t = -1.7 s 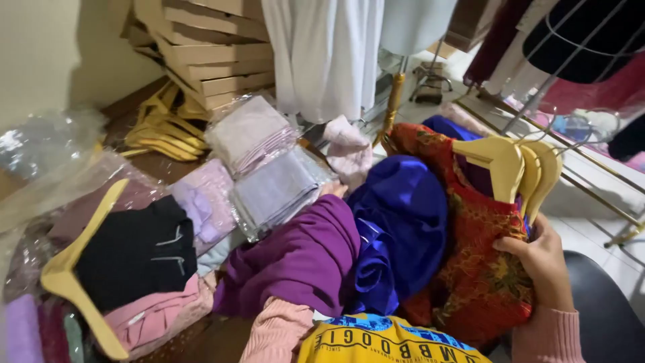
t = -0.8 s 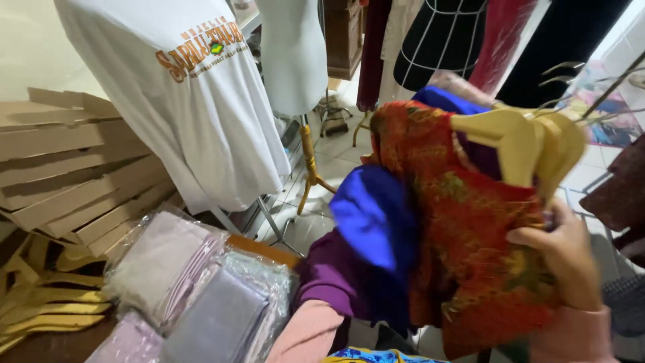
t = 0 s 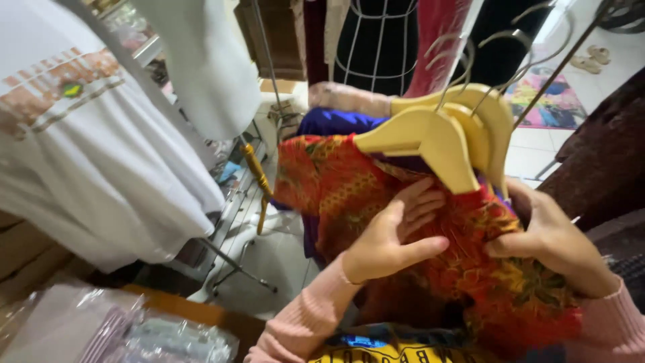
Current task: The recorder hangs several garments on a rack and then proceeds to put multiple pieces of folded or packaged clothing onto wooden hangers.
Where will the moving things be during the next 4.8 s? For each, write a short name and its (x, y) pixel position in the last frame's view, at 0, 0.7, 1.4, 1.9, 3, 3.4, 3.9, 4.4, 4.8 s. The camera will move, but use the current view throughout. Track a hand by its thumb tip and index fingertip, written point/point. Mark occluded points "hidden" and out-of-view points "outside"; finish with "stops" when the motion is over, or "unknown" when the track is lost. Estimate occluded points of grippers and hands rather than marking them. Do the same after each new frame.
red batik top on hanger: (423, 247) (486, 186) (468, 123) (467, 90) outside (512, 3) (495, 10) (457, 6) outside
royal blue dress on hanger: (333, 125) (415, 38) outside outside outside outside outside (529, 6) outside
purple dress on hanger: (312, 237) (371, 157) (379, 98) (377, 79) (425, 3) (444, 3) (555, 5) (528, 11) outside
pale pink floral dress on hanger: (348, 99) outside outside outside outside outside outside outside outside
left hand: (445, 254)/(446, 194) (568, 110)/(543, 68) (526, 78)/(526, 30) (515, 39)/(520, 24) outside outside outside outside outside
right hand: (491, 246)/(473, 179) (569, 163)/(570, 98) (522, 131)/(545, 75) (508, 96)/(527, 55) (574, 21)/(572, 23) (577, 10)/(579, 8) outside unknown

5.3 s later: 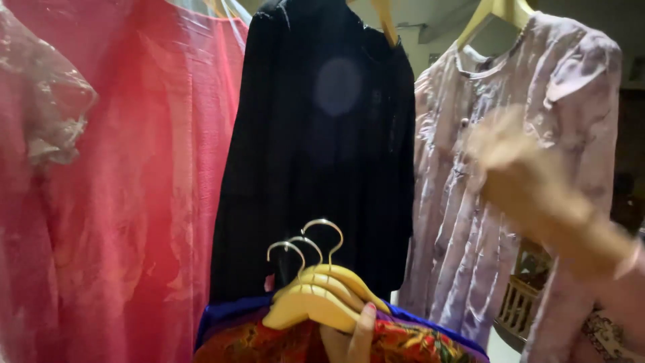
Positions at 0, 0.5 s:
red batik top on hanger: (312, 345) outside
royal blue dress on hanger: (237, 311) (452, 351)
purple dress on hanger: (423, 327) outside
left hand: (376, 314)/(343, 298) (386, 341)/(376, 319)
right hand: (448, 197)/(444, 181) outside

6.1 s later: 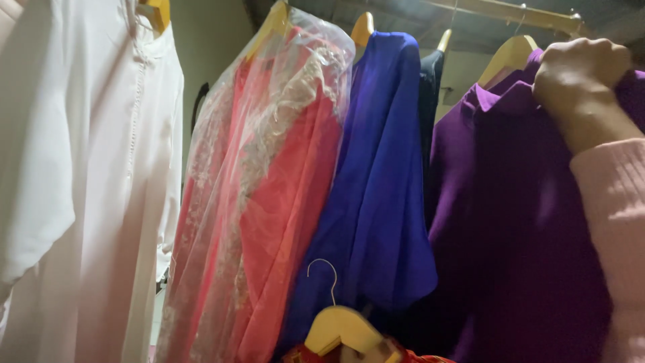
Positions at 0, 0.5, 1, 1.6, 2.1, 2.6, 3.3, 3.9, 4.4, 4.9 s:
red batik top on hanger: hidden hidden outside (330, 353) (323, 255) (319, 228) (314, 197) (211, 208) stops

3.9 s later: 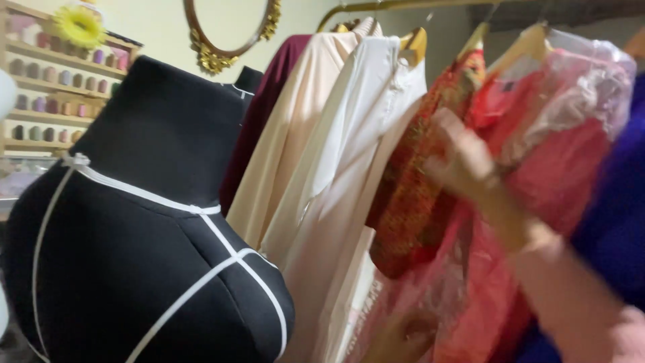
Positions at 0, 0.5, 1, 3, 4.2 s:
black dress form with white lines: (146, 262) (146, 262) (146, 262) (270, 185) (259, 186)
left hand: (430, 336)/(432, 324) outside outside (217, 225)/(225, 227) (227, 263)/(218, 261)
right hand: (440, 153)/(443, 133) (406, 359)/(393, 346) outside/(392, 362) unknown

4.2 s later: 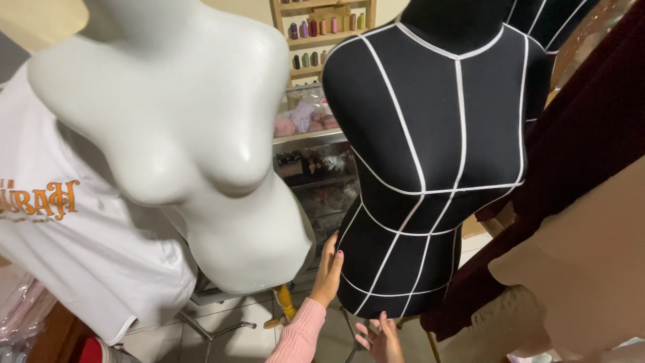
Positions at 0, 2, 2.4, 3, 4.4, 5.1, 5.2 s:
right hand: (384, 311)/(379, 319) outside outside outside outside outside outside

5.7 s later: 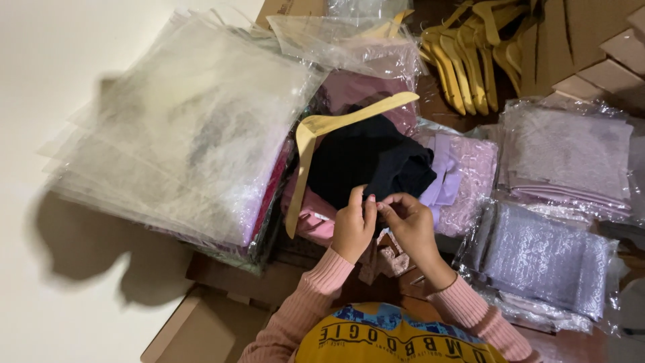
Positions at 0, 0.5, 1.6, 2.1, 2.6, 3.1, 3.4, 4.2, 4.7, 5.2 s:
black garment: (371, 163) (372, 166) (397, 197) (362, 205) (379, 194) stops
wooden hanger: (309, 127) (309, 127) (309, 127) (309, 127) (337, 131) (427, 151) (431, 166) (457, 194) (464, 209) (467, 214)
left hand: (374, 198)/(368, 187) (368, 197)/(364, 187) (447, 271)/(444, 254) (379, 232)/(370, 238) (368, 214)/(372, 202) (428, 197)/(430, 191) (422, 209)/(426, 203) (433, 225)/(452, 218) (438, 233)/(462, 231) (440, 236)/(463, 233)
right hand: (381, 205)/(382, 205) (380, 208)/(378, 205) (392, 221)/(391, 217) (405, 202)/(395, 196) (395, 153)/(406, 142) (448, 215)/(447, 213) (480, 153)/(480, 133) (471, 201)/(450, 172) (482, 205)/(462, 203) (522, 240)/(487, 213)

